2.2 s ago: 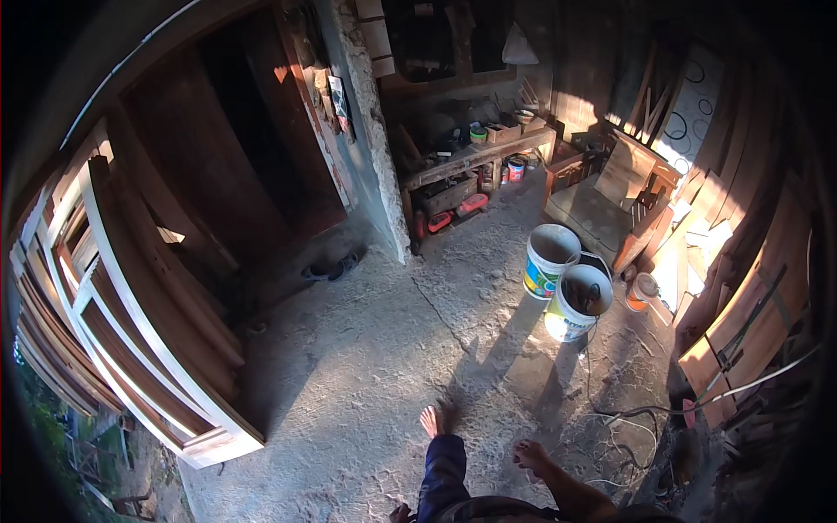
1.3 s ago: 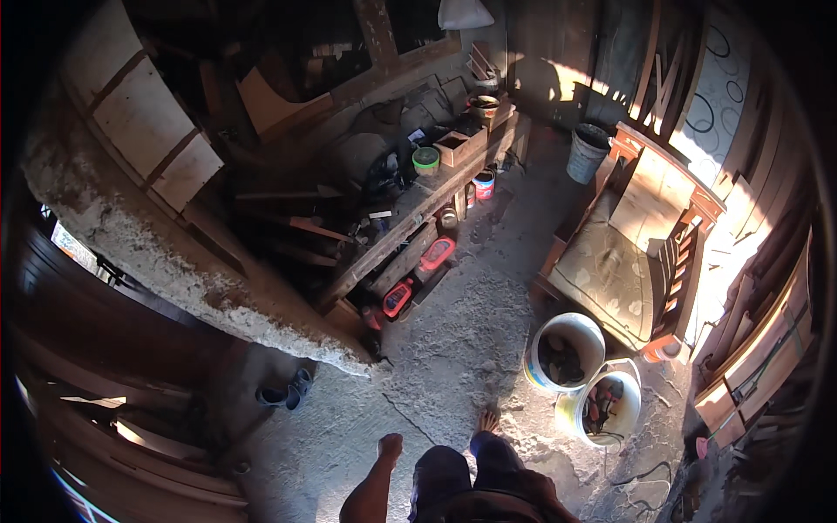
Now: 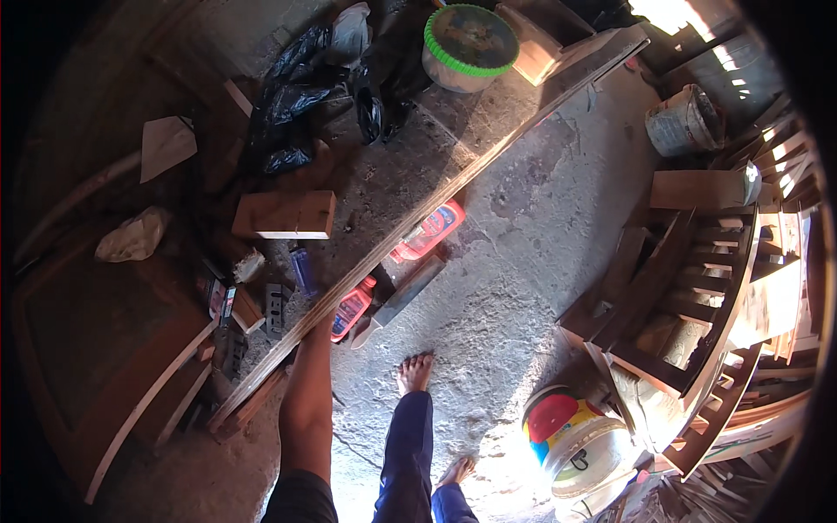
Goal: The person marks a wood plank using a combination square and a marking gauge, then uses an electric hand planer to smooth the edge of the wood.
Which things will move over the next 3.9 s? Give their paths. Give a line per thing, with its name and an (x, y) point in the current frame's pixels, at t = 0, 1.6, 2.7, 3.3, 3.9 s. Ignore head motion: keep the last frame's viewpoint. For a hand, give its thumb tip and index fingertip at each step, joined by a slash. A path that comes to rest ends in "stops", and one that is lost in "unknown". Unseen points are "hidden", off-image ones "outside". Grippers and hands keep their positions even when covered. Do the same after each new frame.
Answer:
metal try square: hidden (473, 381) outside outside outside
left hand: (338, 272)/(327, 269) (438, 439)/(418, 443) outside outside outside

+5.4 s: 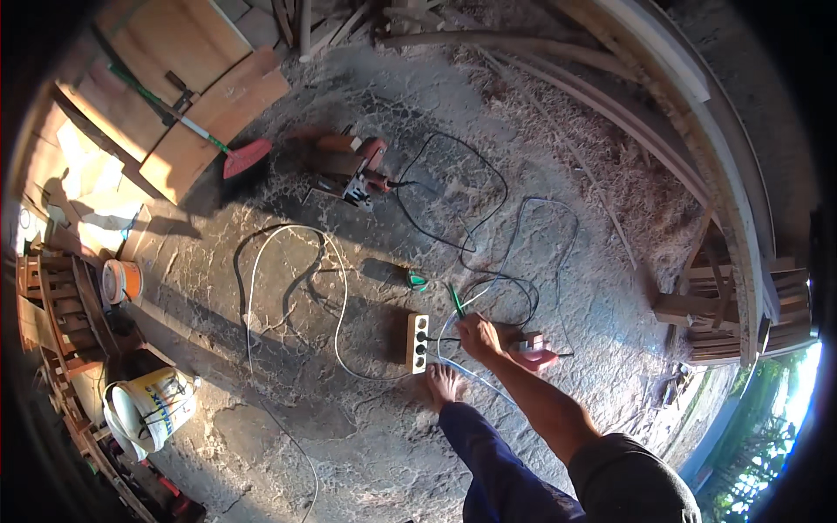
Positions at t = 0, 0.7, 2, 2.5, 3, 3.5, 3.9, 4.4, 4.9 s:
metal try square: hidden (407, 455) (633, 32) (643, 62) (648, 73) (649, 71) (646, 73) stops
green carpenter pencil: (455, 301) (663, 343) (691, 89) (692, 112) (649, 48) (663, 57) (659, 59) (665, 55) (698, 68)
short pale wood plank: (664, 44) (664, 44) outside (601, 16) (592, 20) stops
left hand: outside (435, 507)/(418, 499) (649, 48)/(630, 48) (655, 76)/(624, 64) (656, 82)/(632, 78) (645, 73)/(635, 73) (637, 74)/(629, 75) stops
right hand: (462, 330)/(463, 327) (661, 360)/(659, 361) (687, 86)/(688, 84) (690, 115)/(693, 113) (654, 58)/(650, 57) (661, 58)/(665, 61) (657, 60)/(660, 62) (663, 59)/(657, 56) (698, 60)/(682, 65)

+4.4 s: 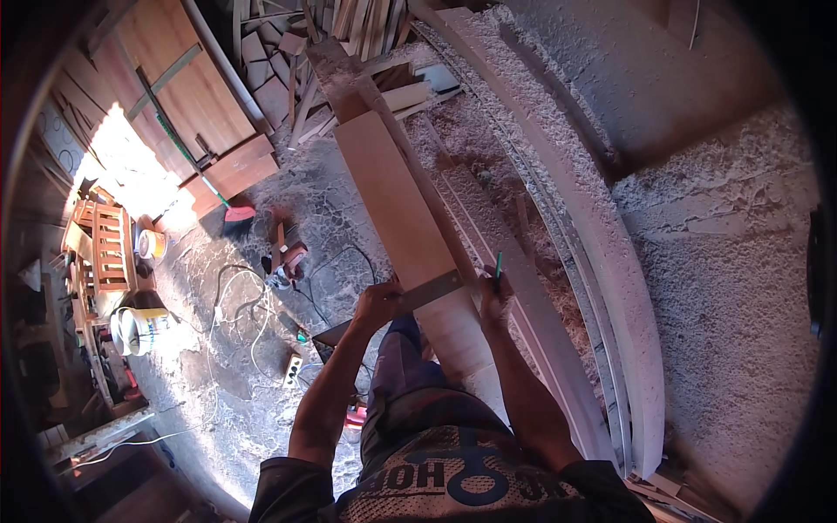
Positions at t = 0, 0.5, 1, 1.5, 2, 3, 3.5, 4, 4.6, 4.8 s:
metal try square: (418, 295) (418, 295) (419, 295) (371, 205) (355, 150) (351, 152) (360, 170) (405, 261) (450, 361) (453, 362)
green carpenter pencil: (498, 267) (542, 291) (515, 294) (464, 221) (415, 136) hidden hidden (496, 246) (540, 353) (544, 354)
left hand: (398, 300)/(400, 292) (398, 299)/(398, 292) (400, 299)/(401, 293) (350, 210)/(353, 205) (336, 150)/(338, 148) (335, 152)/(338, 149) (346, 171)/(349, 167) (389, 266)/(390, 259) (438, 367)/(439, 360) (440, 369)/(442, 362)
right hand: (483, 275)/(484, 267) (536, 286)/(526, 280) (521, 292)/(515, 275) (460, 228)/(459, 207) (410, 138)/(412, 136) (385, 119)/(387, 118) (398, 136)/(401, 135) (449, 234)/(450, 232) (498, 338)/(497, 335) (498, 341)/(498, 339)

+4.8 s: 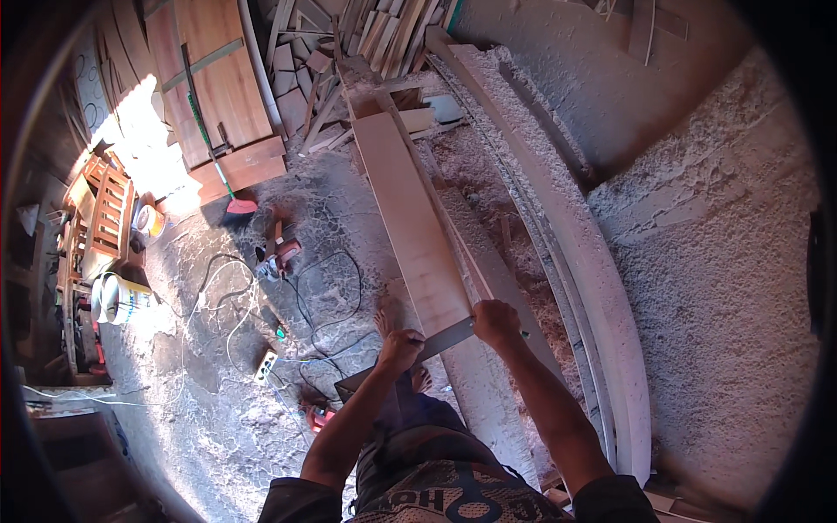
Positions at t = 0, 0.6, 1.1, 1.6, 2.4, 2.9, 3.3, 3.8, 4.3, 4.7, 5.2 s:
metal try square: (434, 343) (480, 360) (518, 440) (520, 441) hidden hidden hidden hidden hidden hidden hidden
short pale wood plank: (412, 225) (412, 225) (412, 225) (407, 225) (401, 203) (387, 150) (388, 153) (400, 152) (391, 125) stops
left hand: (421, 345)/(423, 340) (516, 438)/(522, 438) (430, 328)/(437, 319) (455, 260)/(397, 237) (427, 263)/(400, 244) (424, 199)/(392, 185) (386, 247)/(373, 242) (335, 331)/(327, 327) (326, 334)/(317, 332) (305, 325)/(302, 329) (302, 324)/(301, 328)
right hand: (480, 319)/(479, 318) (490, 385)/(473, 373) (488, 473)/(512, 456) (511, 473)/(519, 460) (427, 322)/(446, 290) (416, 255)/(436, 214) (417, 237)/(433, 200) (429, 223)/(440, 189) (294, 294)/(289, 289) (303, 292)/(305, 290) (306, 283)/(303, 279)

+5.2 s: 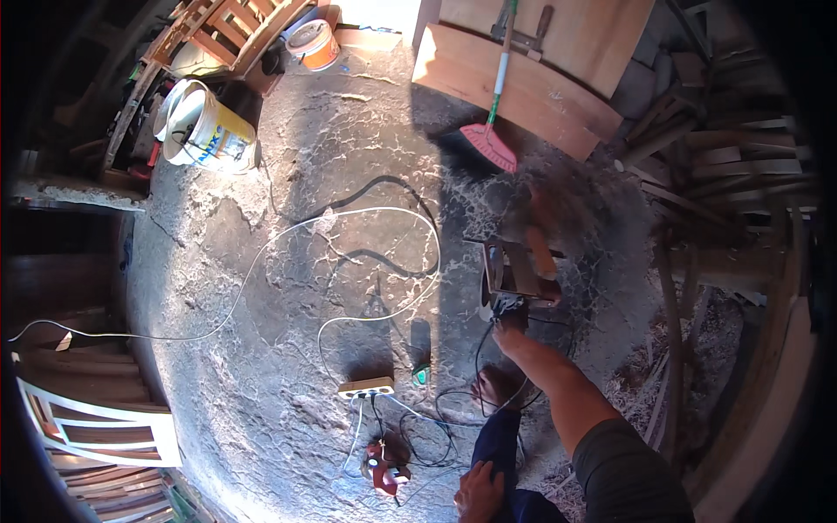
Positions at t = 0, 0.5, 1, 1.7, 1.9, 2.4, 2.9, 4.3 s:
circular saw: (518, 277) (608, 370) (556, 385) (531, 350) (522, 349) (526, 335) (489, 364) (489, 364)
left hand: (501, 476)/(490, 465) (506, 491)/(496, 474) (504, 505)/(488, 489) outside outside outside outside outside
right hand: (503, 329)/(502, 320) (592, 378)/(579, 339) (551, 378)/(544, 337) (526, 386)/(510, 369) (513, 375)/(509, 363) (517, 356)/(522, 354) (439, 445)/(430, 433) outside

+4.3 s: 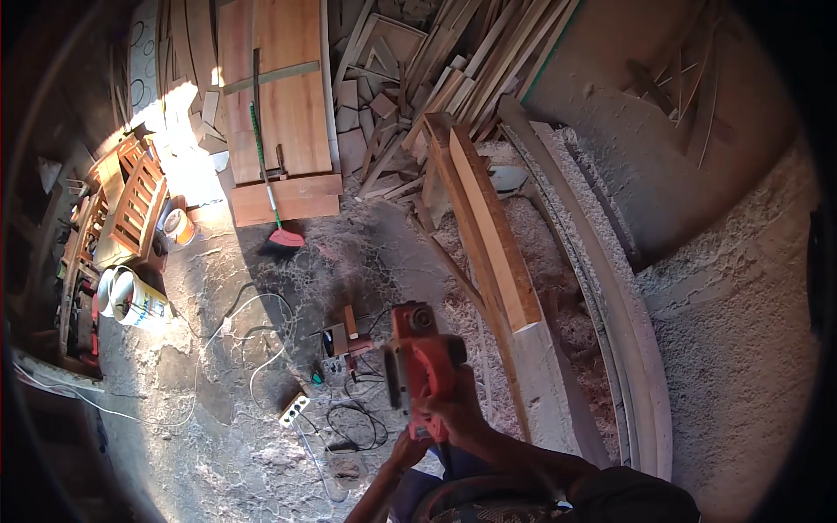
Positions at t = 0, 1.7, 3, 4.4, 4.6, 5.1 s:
red electric hand planer: (424, 369) (524, 245) (548, 311) (510, 202) (522, 247) (533, 279)
left hand: (434, 437)/(431, 430) (454, 341)/(453, 354) (515, 345)/(510, 307) (498, 333)/(511, 303) (494, 333)/(506, 305) (508, 336)/(509, 316)
right hand: (416, 403)/(426, 393) (530, 214)/(528, 238) (576, 308)/(564, 328) (521, 167)/(518, 190) (539, 215)/(534, 240) (559, 260)/(548, 287)

